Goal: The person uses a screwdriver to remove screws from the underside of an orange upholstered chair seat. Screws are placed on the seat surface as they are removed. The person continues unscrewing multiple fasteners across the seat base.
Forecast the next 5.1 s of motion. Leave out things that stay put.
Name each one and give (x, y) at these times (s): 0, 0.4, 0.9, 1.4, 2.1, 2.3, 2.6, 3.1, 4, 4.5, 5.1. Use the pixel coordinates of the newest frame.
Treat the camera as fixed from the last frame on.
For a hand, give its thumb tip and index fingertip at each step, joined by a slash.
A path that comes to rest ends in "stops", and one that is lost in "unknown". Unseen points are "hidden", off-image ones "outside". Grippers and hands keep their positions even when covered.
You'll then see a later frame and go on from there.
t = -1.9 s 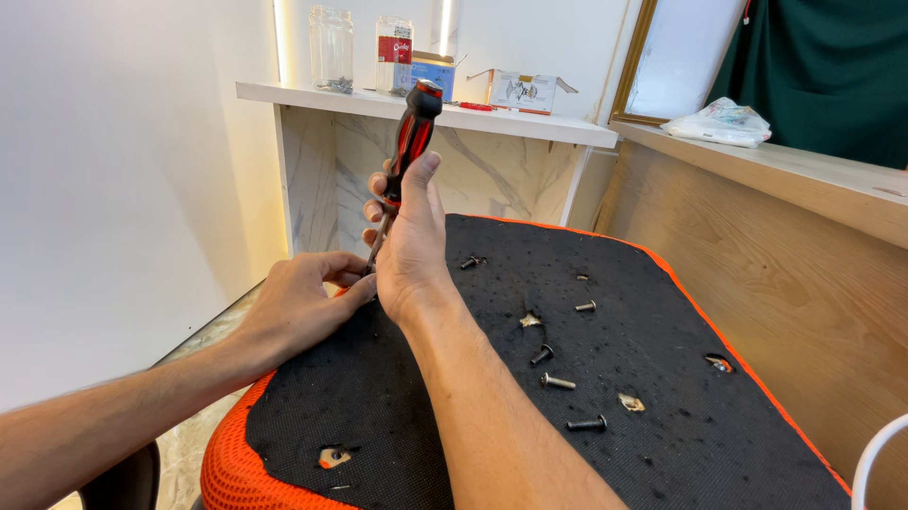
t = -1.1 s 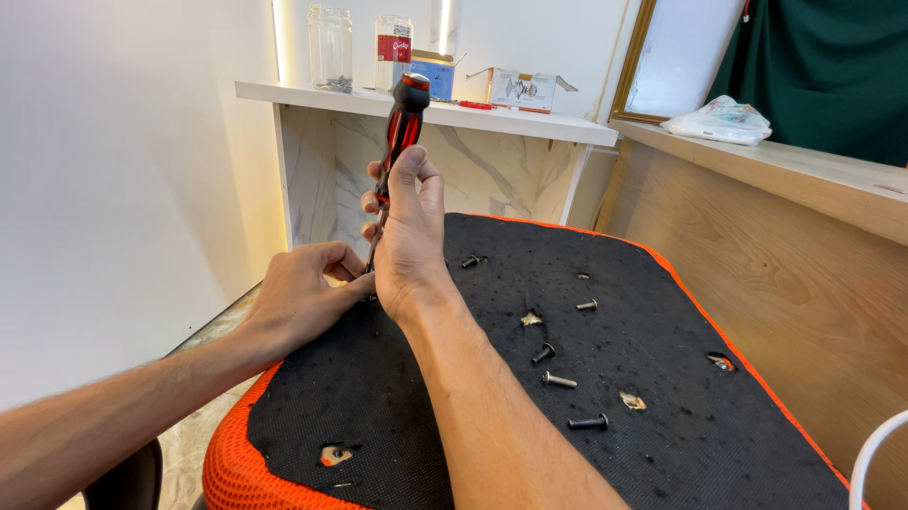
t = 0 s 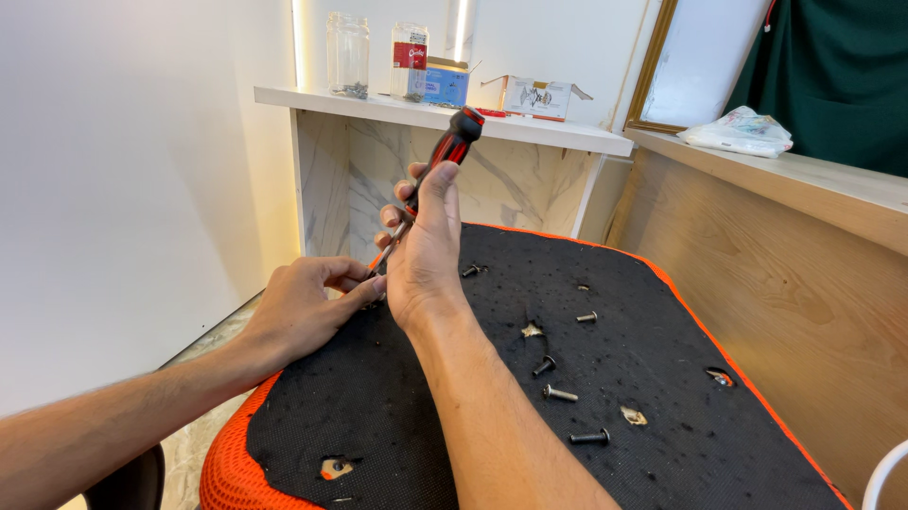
red and black screwdriver: (431, 181) (426, 181) (420, 180) (415, 176) (428, 186) (425, 186) (404, 206) (424, 275) (440, 277) (419, 206) (369, 177)
long black bolt: (372, 279) (367, 279) (366, 280) (362, 281) (365, 285) (364, 283) (366, 286) (363, 287) (360, 309) (366, 295) (351, 304)
left hand: (380, 283)/(372, 282) (377, 286)/(369, 281) (374, 283)/(371, 280) (370, 288)/(371, 277) (373, 292)/(373, 283) (374, 290)/(371, 282) (374, 289)/(371, 281) (375, 288)/(380, 279) (362, 290)/(381, 288) (370, 302)/(369, 286) (361, 296)/(359, 292)
right hand: (455, 164)/(416, 175) (463, 168)/(410, 175) (463, 159)/(398, 171) (456, 158)/(398, 170) (470, 163)/(410, 170) (455, 164)/(417, 181) (457, 166)/(395, 193) (477, 239)/(437, 246) (460, 253)/(440, 249) (407, 192)/(429, 194) (354, 175)/(387, 68)

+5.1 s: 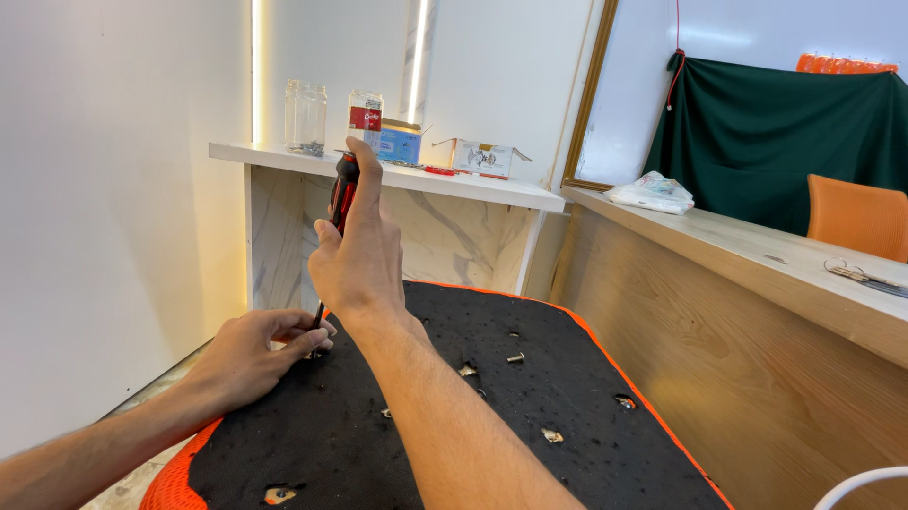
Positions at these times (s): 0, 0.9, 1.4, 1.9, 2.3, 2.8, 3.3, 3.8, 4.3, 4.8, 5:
red and black screwdriver: (336, 227) (328, 228) (312, 227) (328, 235) (314, 238) (332, 234) (340, 237) (330, 233) (321, 235) (336, 238) (339, 238)
left hand: (325, 334)/(323, 329) (328, 332)/(320, 334) (326, 332)/(321, 336) (335, 347)/(322, 337) (332, 346)/(321, 348) (330, 342)/(317, 341) (331, 330)/(325, 333) stops
right hand: (322, 224)/(354, 137) (364, 152)/(312, 191) (345, 153)/(302, 211) (377, 169)/(331, 216) (331, 162)/(310, 203) (378, 166)/(317, 207) (369, 166)/(326, 208) (362, 157)/(317, 212) (346, 142)/(313, 190) (367, 141)/(328, 188) (365, 139)/(340, 184)

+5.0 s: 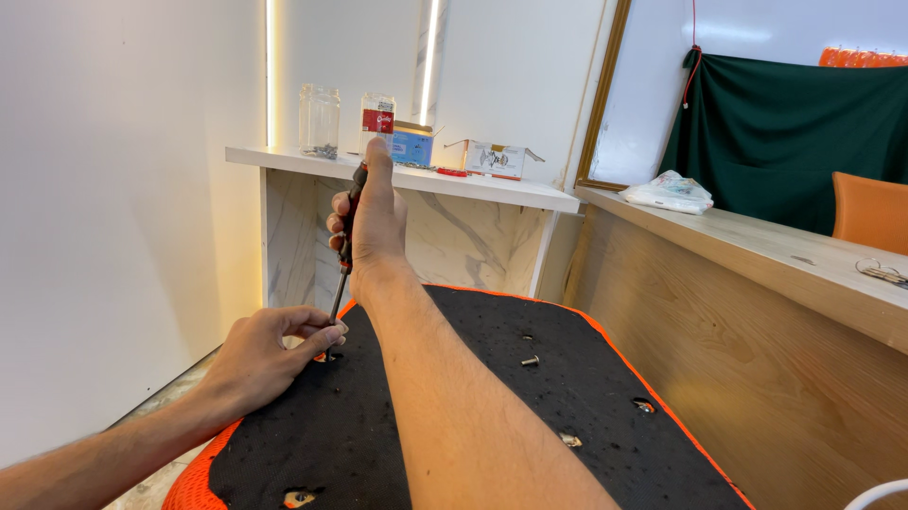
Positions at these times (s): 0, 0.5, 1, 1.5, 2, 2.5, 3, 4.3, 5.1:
red and black screwdriver: (350, 238) (370, 193) (361, 213) (341, 210) (347, 232) (341, 232) (373, 235) (365, 244) (332, 220)
left hand: (342, 328)/(337, 333) (337, 337)/(347, 326) (339, 335)/(343, 330) (343, 347)/(343, 334) (336, 336)/(342, 338) (340, 334)/(334, 338) (335, 340)/(328, 328) (342, 324)/(335, 330) (342, 333)/(338, 325)
right hand: (376, 138)/(351, 184) (368, 149)/(363, 196) (367, 174)/(360, 201) (332, 182)/(331, 206) (388, 180)/(335, 210) (342, 176)/(326, 211) (393, 202)/(369, 221) (408, 169)/(377, 200) (373, 149)/(312, 188)

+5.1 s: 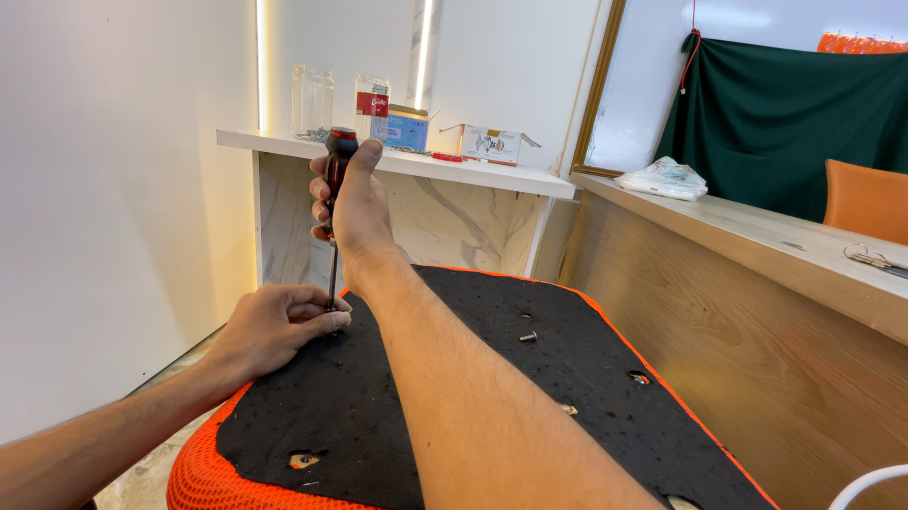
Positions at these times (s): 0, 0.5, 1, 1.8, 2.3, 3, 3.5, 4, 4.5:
red and black screwdriver: (335, 205) (327, 199) (326, 193) (334, 197) (355, 202) (341, 200) (343, 201) (325, 189) (339, 205)
right hand: (375, 134)/(315, 174) (369, 121)/(319, 166) (330, 132)/(318, 164) (357, 136)/(328, 168) (390, 140)/(342, 167) (349, 149)/(328, 172) (376, 147)/(329, 175) (354, 139)/(306, 174) (364, 152)/(322, 188)

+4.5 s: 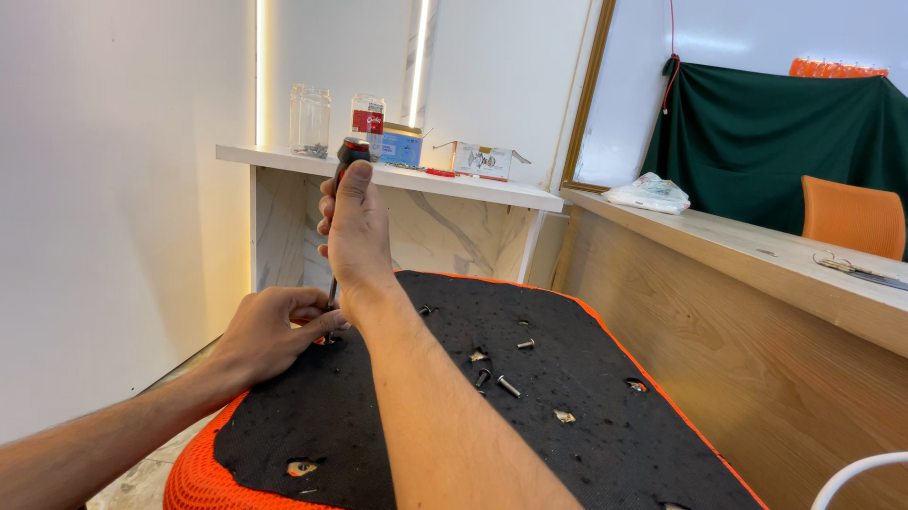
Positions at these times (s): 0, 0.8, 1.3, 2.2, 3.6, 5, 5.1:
red and black screwdriver: (340, 213) (315, 230) (334, 232) (324, 234) (347, 211) (439, 268) (444, 310)
long black bolt: (328, 333) (327, 328) (331, 329) (331, 330) (331, 327) (332, 315) (335, 319)
left hand: (344, 317)/(335, 315) (337, 300)/(334, 308) (338, 291)/(342, 300) (340, 298)/(341, 303) (347, 314)/(340, 324) (343, 319)/(345, 317) (346, 327)/(347, 323)
right hand: (365, 161)/(323, 197) (313, 127)/(288, 156) (320, 129)/(336, 175) (300, 130)/(315, 172) (347, 153)/(339, 184) (495, 219)/(450, 235) (463, 250)/(438, 280)

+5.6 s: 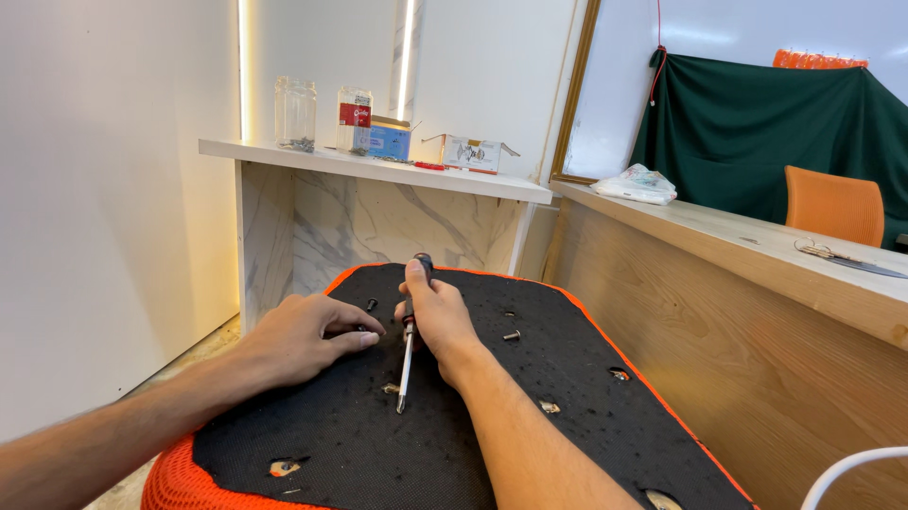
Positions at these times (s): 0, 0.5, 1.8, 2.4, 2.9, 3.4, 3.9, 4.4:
red and black screwdriver: (413, 319) (501, 303) (561, 363) (558, 372) (554, 367) (565, 357) (583, 356) (587, 350)
long black bolt: (359, 330) (412, 351) hidden hidden (397, 356) stops
left hand: (372, 340)/(376, 329) (441, 365)/(441, 335) (399, 340)/(395, 303) (483, 354)/(448, 304) (526, 411)/(514, 374) (497, 412)/(513, 392) (500, 437)/(516, 422) (504, 455)/(525, 417)
right hand: (413, 262)/(401, 293) (533, 249)/(494, 253) (554, 348)/(570, 366) (560, 349)/(612, 345) (553, 327)/(580, 338) (563, 295)/(552, 318) (608, 317)/(597, 321) (609, 309)/(596, 316)

